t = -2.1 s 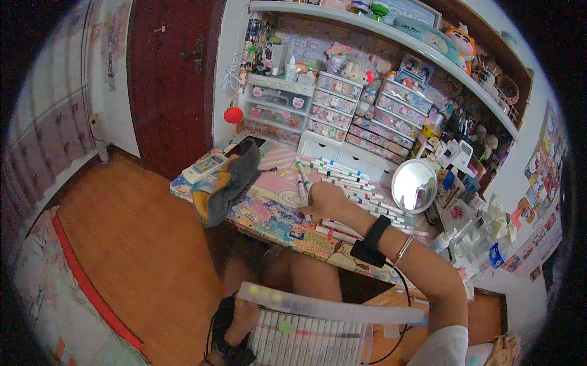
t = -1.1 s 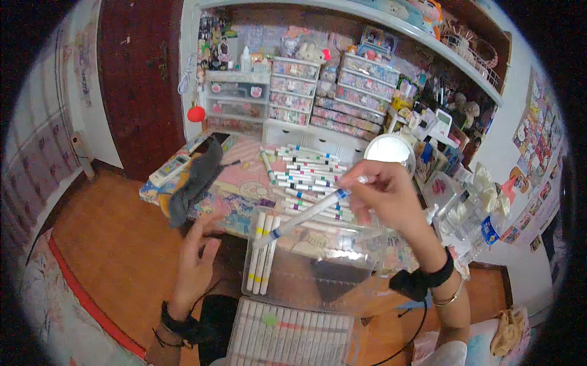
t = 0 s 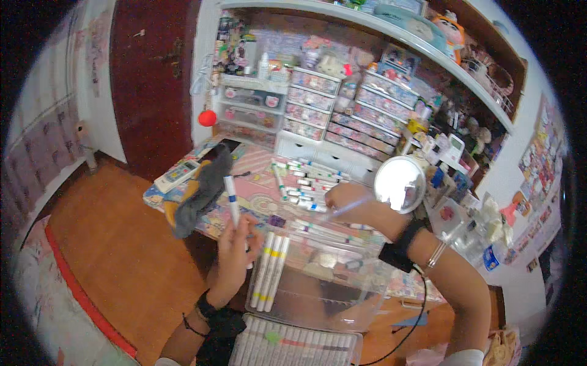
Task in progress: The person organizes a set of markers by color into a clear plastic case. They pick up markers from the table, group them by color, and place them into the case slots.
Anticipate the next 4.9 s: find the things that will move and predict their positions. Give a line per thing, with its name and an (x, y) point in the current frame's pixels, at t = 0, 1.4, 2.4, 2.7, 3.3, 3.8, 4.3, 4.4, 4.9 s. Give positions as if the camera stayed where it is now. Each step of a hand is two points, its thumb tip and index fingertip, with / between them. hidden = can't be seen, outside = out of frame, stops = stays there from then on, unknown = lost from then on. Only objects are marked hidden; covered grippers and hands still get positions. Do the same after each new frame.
bunch of white markers with blue bands: hidden (244, 257) (234, 187) (196, 204) (192, 211) (224, 179) (214, 208) (208, 223) (221, 278)
white marker with blue bands: (236, 215) (241, 264) (227, 184) (186, 207) hidden hidden hidden hidden hidden
white marker with light blue bands: hidden (322, 168) (319, 168) (318, 168) (289, 134) (253, 196) (222, 225) (215, 242) hidden
left hand: (240, 217)/(255, 223) (251, 265)/(244, 254) (248, 199)/(248, 196) (207, 208)/(215, 210) (208, 207)/(211, 202) (239, 172)/(244, 182) (223, 205)/(225, 213) (223, 234)/(221, 236) (233, 289)/(229, 286)
right hand: (330, 213)/(333, 205) (346, 211)/(347, 203) (268, 184)/(264, 180) (333, 172)/(334, 173) (298, 157)/(303, 152) (284, 179)/(287, 178) (342, 176)/(342, 175) (341, 176)/(341, 173) (342, 180)/(339, 170)

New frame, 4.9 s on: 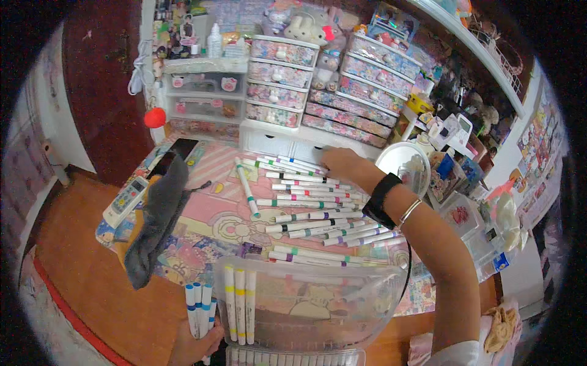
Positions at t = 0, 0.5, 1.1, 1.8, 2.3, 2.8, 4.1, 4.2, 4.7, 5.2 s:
bunch of white markers with blue bands: (200, 316) (220, 319) outside outside outside (188, 363) outside outside (205, 327) (216, 323)
white marker with dark blue bands: (303, 165) (316, 149) outside outside (319, 350) (345, 349) outside outside (296, 323) (270, 299)
left hand: (216, 327)/(211, 322) (230, 328)/(237, 327) outside outside outside (198, 358)/(202, 360) outside outside/(259, 362) (232, 330)/(229, 322) (241, 325)/(236, 315)
right hand: (329, 171)/(324, 160) (339, 148)/(337, 144) outside outside outside outside outside outside (305, 350)/(297, 355) (267, 325)/(285, 329)

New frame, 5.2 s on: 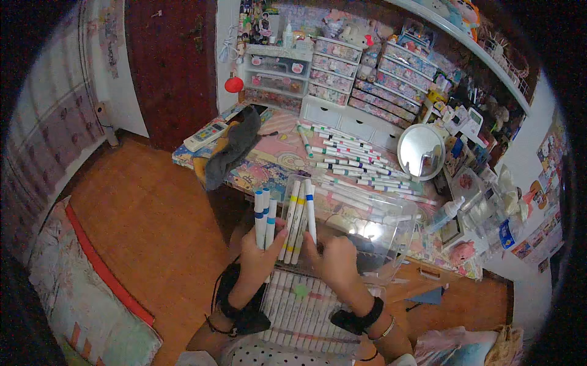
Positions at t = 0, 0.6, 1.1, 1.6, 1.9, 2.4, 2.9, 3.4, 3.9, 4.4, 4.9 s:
bunch of white markers with blue bands: (264, 229) (268, 209) (262, 247) (263, 247) (263, 246) (264, 249) (267, 247) stops
white marker with dark blue bands: (311, 220) (320, 228) (278, 265) (280, 263) (280, 259) (288, 228) (289, 228) (290, 246) (295, 233) (293, 257) (292, 254)
left hand: (285, 233)/(282, 224) (286, 220)/(275, 209) (279, 248)/(278, 253) (279, 250)/(279, 250) (278, 252)/(279, 251) (279, 249)/(277, 255) (288, 260)/(283, 254) (284, 258)/(278, 253) stops
right hand: (306, 236)/(318, 250) (309, 240)/(321, 250) (296, 270)/(294, 235) (298, 267)/(299, 222) (299, 269)/(298, 221) (312, 235)/(313, 183) (311, 239)/(314, 186) (306, 251)/(319, 198) (313, 238)/(319, 194) (312, 228)/(303, 197) (307, 223)/(302, 195)

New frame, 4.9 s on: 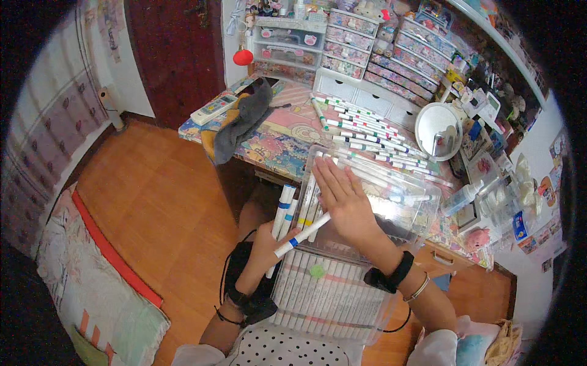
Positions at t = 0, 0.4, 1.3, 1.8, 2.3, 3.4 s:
clear plastic marker case: (341, 256) (344, 258) (338, 251) (371, 289) (335, 272) (331, 269)
bunch of white markers with blue bands: (282, 222) (259, 162) (271, 171) (223, 266) (228, 282) (228, 297)
white marker with dark blue bands: (306, 232) (434, 307) (418, 282) (483, 246) (436, 237) (314, 365)
left hand: (298, 231)/(294, 229) (285, 169)/(281, 162) (257, 185)/(260, 166) (227, 291)/(227, 274) (232, 294)/(231, 283) (247, 310)/(244, 304)
right hand: (323, 199)/(318, 169) (417, 302)/(418, 299) (402, 304)/(415, 307) (458, 258)/(453, 257) (422, 247)/(416, 252) (336, 335)/(335, 322)

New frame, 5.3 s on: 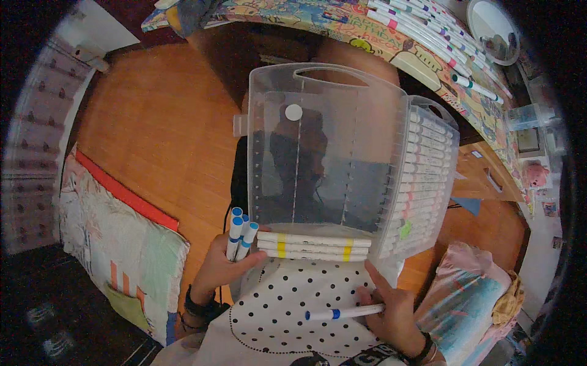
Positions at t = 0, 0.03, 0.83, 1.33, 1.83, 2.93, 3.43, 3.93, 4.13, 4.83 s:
bunch of white markers with blue bands: (239, 236) (240, 236) (231, 225) (182, 192) (214, 109) (266, 89) (265, 86) (242, 85) (242, 84) (222, 83)
white marker with dark blue bands: (349, 312) (344, 312) (381, 272) (385, 138) (305, 92) (328, 99) (324, 98) (318, 96) (319, 95) (325, 93)
left hand: (264, 253)/(264, 232) (264, 254)/(263, 233) (258, 236)/(257, 226) (210, 188)/(211, 179) (242, 104)/(241, 93) (263, 102)/(256, 82) (265, 101)/(261, 84) (267, 94)/(266, 98) (268, 95)/(266, 97) (240, 80)/(243, 84)
right hand: (362, 299)/(369, 264) (361, 298)/(369, 264) (384, 257)/(393, 235) (408, 166)/(411, 150) (362, 126)/(344, 94) (383, 124)/(380, 106) (377, 127)/(381, 111) (381, 121)/(376, 106) (379, 121)/(374, 104) (387, 125)/(388, 95)

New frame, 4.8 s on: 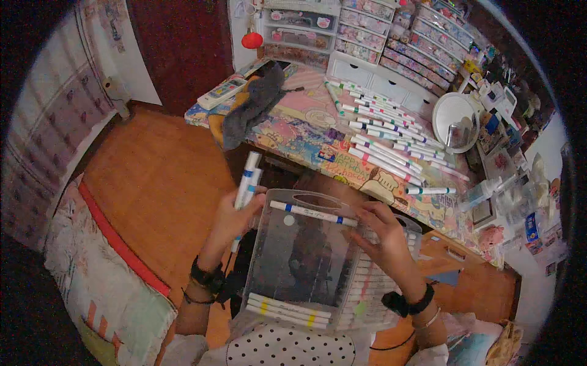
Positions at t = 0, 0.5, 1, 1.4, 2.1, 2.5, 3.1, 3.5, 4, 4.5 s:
bunch of white markers with blue bands: (246, 192) (280, 236) (245, 217) (270, 220) (299, 234) (306, 259) (246, 209) (263, 212) (268, 214) (265, 209)
white marker with blue bands: hidden (266, 228) (234, 213) (261, 217) (287, 222) (321, 239) (316, 228) (312, 226) (316, 223) (317, 220)
white marker with light blue bands: hidden (302, 243) (315, 235) (323, 214) (310, 245) hidden hidden hidden hidden hidden
left hand: (259, 193)/(260, 196) (290, 226)/(306, 215) (278, 218)/(282, 206) (280, 208)/(300, 196) (309, 234)/(320, 235) (308, 268)/(314, 266) (266, 218)/(261, 212) (275, 221)/(269, 210) (277, 218)/(270, 207) (273, 212)/(268, 201)
right hand: (355, 231)/(356, 212) (304, 280)/(303, 270) (348, 251)/(341, 242) (335, 251)/(330, 244) (333, 204)/(333, 183) (352, 183)/(361, 195) (355, 227)/(366, 233) (347, 242)/(346, 228) (349, 238)/(348, 221) (348, 236)/(351, 225)

